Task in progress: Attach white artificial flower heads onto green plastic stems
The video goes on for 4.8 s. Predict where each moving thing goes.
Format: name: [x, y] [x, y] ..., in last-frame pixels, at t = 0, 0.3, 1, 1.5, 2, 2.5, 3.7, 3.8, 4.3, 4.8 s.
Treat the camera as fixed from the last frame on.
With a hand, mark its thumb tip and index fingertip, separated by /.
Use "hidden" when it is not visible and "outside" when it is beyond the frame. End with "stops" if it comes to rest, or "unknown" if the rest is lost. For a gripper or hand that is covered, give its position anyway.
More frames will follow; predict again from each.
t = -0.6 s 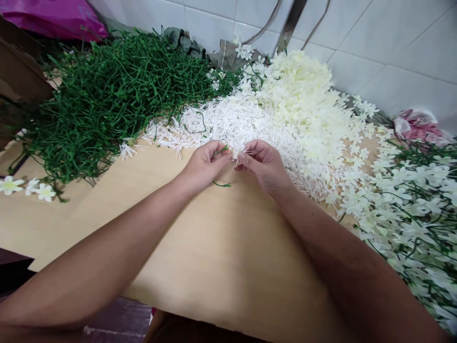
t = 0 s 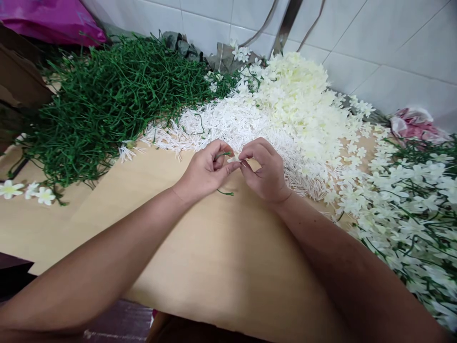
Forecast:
green forked plastic stem: [221, 190] [220, 189] [215, 186] [204, 185] [206, 180] [207, 183] [209, 184] [208, 182] [208, 185] [210, 188]
left hand: [238, 164]/[231, 158] [237, 161]/[231, 157] [239, 152]/[233, 153] [234, 161]/[228, 160] [237, 155]/[222, 156] [241, 164]/[224, 163] [236, 156]/[222, 166] [237, 155]/[222, 165] [240, 158]/[220, 168] [240, 163]/[223, 173]
right hand: [243, 159]/[242, 163] [242, 159]/[241, 163] [242, 158]/[241, 164] [234, 164]/[236, 166] [233, 161]/[237, 167] [226, 160]/[236, 161] [243, 157]/[245, 154] [242, 158]/[244, 155] [238, 162]/[241, 158] [231, 171]/[241, 166]

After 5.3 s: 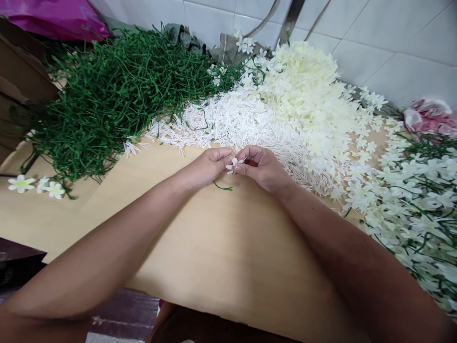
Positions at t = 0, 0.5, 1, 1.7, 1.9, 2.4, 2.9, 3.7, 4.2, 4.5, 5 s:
green forked plastic stem: [216, 183] [219, 183] [212, 184] [215, 183] [221, 184] [219, 172] [232, 183] stops
white artificial flower head: [233, 165] [235, 161] [239, 158] [238, 160] [246, 159] [250, 153] hidden hidden hidden hidden hidden
white artificial flower head: hidden hidden hidden hidden hidden hidden hidden [313, 128] [312, 104] [315, 109] [306, 109]
left hand: [247, 157]/[229, 168] [243, 159]/[229, 167] [247, 155]/[232, 169] [240, 169]/[232, 168] [247, 161]/[235, 169] [231, 149]/[232, 148] [300, 120]/[301, 118] [307, 136]/[308, 138] [306, 108]/[310, 101] [312, 114]/[310, 105] [300, 113]/[300, 104]
right hand: [233, 169]/[240, 164] [233, 163]/[240, 162] [237, 161]/[242, 158] [228, 163]/[238, 159] [241, 153]/[252, 149] [291, 129]/[296, 129] [304, 123]/[307, 126] [378, 82]/[377, 95] [332, 105]/[337, 104] [320, 109]/[324, 109] [314, 110]/[316, 109]

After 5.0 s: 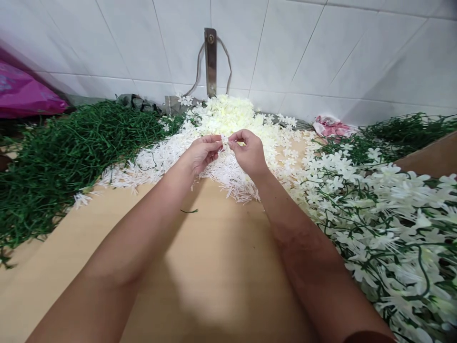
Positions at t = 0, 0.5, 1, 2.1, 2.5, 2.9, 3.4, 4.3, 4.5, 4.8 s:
green forked plastic stem: [184, 211] [184, 211] [184, 211] [178, 203] [175, 204] stops
white artificial flower head: hidden hidden [192, 186] [193, 214] [190, 215] [187, 220] stops
white artificial flower head: [225, 142] [224, 146] [225, 148] [192, 178] [190, 181] [189, 185] [191, 186] [193, 184] [194, 183] [193, 186]
left hand: [223, 145]/[220, 139] [226, 149]/[222, 145] [206, 166]/[207, 163] [194, 178]/[189, 181] [195, 181]/[188, 184] [195, 191]/[189, 189] [194, 190]/[188, 190] [196, 185]/[190, 190] [196, 182]/[189, 191] [197, 181]/[191, 191]
right hand: [230, 142]/[230, 141] [227, 146]/[227, 147] [224, 147]/[229, 146] [190, 177]/[198, 176] [186, 183]/[198, 178] [184, 190]/[197, 185] [187, 192]/[198, 187] [190, 189]/[200, 184] [191, 185]/[200, 182] [191, 190]/[197, 185]

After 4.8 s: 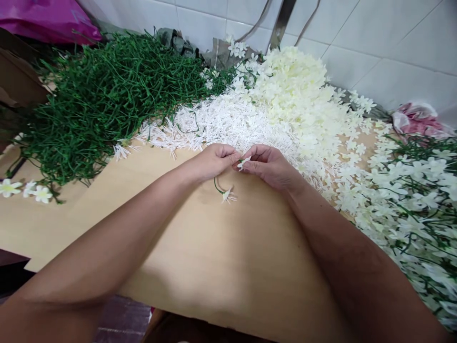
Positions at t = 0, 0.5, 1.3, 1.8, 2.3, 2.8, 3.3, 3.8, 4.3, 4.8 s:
green forked plastic stem: [196, 122] [196, 122] [196, 122] [196, 122] [184, 119] [236, 123] [249, 192] [236, 201] stops
white artificial flower head: hidden hidden hidden hidden hidden hidden hidden hidden [278, 108] [284, 100]
left hand: [249, 156]/[238, 166] [246, 155]/[236, 167] [244, 157]/[236, 164] [248, 145]/[243, 163] [241, 158]/[237, 157] [237, 138]/[237, 137] [255, 177]/[246, 186] [254, 176]/[245, 184] [277, 113]/[278, 109] [281, 97]/[279, 100]
right hand: [244, 166]/[247, 161] [238, 165]/[244, 163] [236, 159]/[244, 158] outside [196, 133]/[190, 129] [240, 131]/[238, 138] [263, 143]/[265, 134] [296, 117]/[302, 119] [306, 110]/[310, 108] [300, 112]/[309, 107]

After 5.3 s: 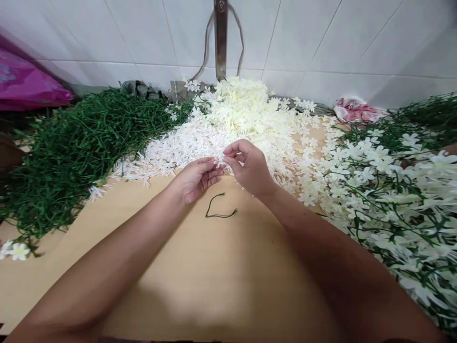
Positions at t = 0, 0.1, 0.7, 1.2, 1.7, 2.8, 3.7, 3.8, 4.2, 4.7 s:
green forked plastic stem: [208, 215] [208, 215] [208, 215] [213, 213] [200, 190] [194, 199] [198, 198] [197, 199] [195, 201] [192, 207]
white artificial flower head: [221, 161] [220, 160] [222, 164] [224, 168] [217, 174] [211, 180] [214, 177] [214, 179] [215, 181] [208, 188]
left hand: [217, 162]/[216, 161] [215, 163]/[216, 163] [221, 164]/[219, 164] [219, 197]/[216, 195] [210, 179]/[206, 178] [216, 179]/[205, 181] [216, 174]/[210, 186] [216, 175]/[210, 187] [218, 177]/[210, 193] [216, 181]/[204, 192]
right hand: [228, 158]/[228, 156] [228, 160]/[227, 158] [221, 165]/[222, 160] [215, 170]/[225, 169] [215, 173]/[221, 175] [203, 183]/[214, 181] [210, 179]/[217, 176] [210, 181]/[217, 178] [210, 184]/[219, 179] [204, 192]/[214, 186]

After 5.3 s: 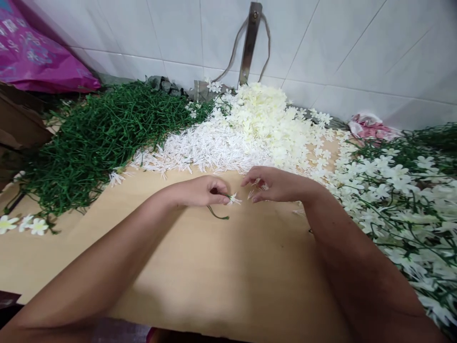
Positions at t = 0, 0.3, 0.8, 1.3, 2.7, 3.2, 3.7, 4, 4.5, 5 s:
green forked plastic stem: [211, 210] [199, 199] [201, 217] [201, 217] [201, 217] [201, 217] [201, 217] [201, 217] [222, 193] [211, 198]
white artificial flower head: [233, 199] [227, 189] [228, 201] [228, 201] [228, 201] [228, 201] [228, 201] [228, 201] [228, 198] [228, 195]
white artificial flower head: hidden hidden [246, 133] [249, 133] [254, 153] [256, 150] [257, 147] [259, 152] [241, 174] [235, 175]
left hand: [232, 201]/[225, 204] [224, 192]/[219, 200] [247, 138]/[245, 137] [249, 130]/[246, 128] [253, 155]/[253, 152] [254, 148]/[255, 149] [259, 152]/[253, 153] [246, 176]/[240, 175] [226, 193]/[224, 199] [230, 176]/[226, 184]
right hand: [251, 199]/[244, 190] [252, 182]/[251, 185] [261, 156]/[263, 153] [263, 152]/[262, 150] [260, 153]/[258, 157] [259, 151]/[259, 152] [254, 152]/[260, 147] [257, 149]/[264, 151] [235, 174]/[242, 173] [235, 174]/[237, 172]

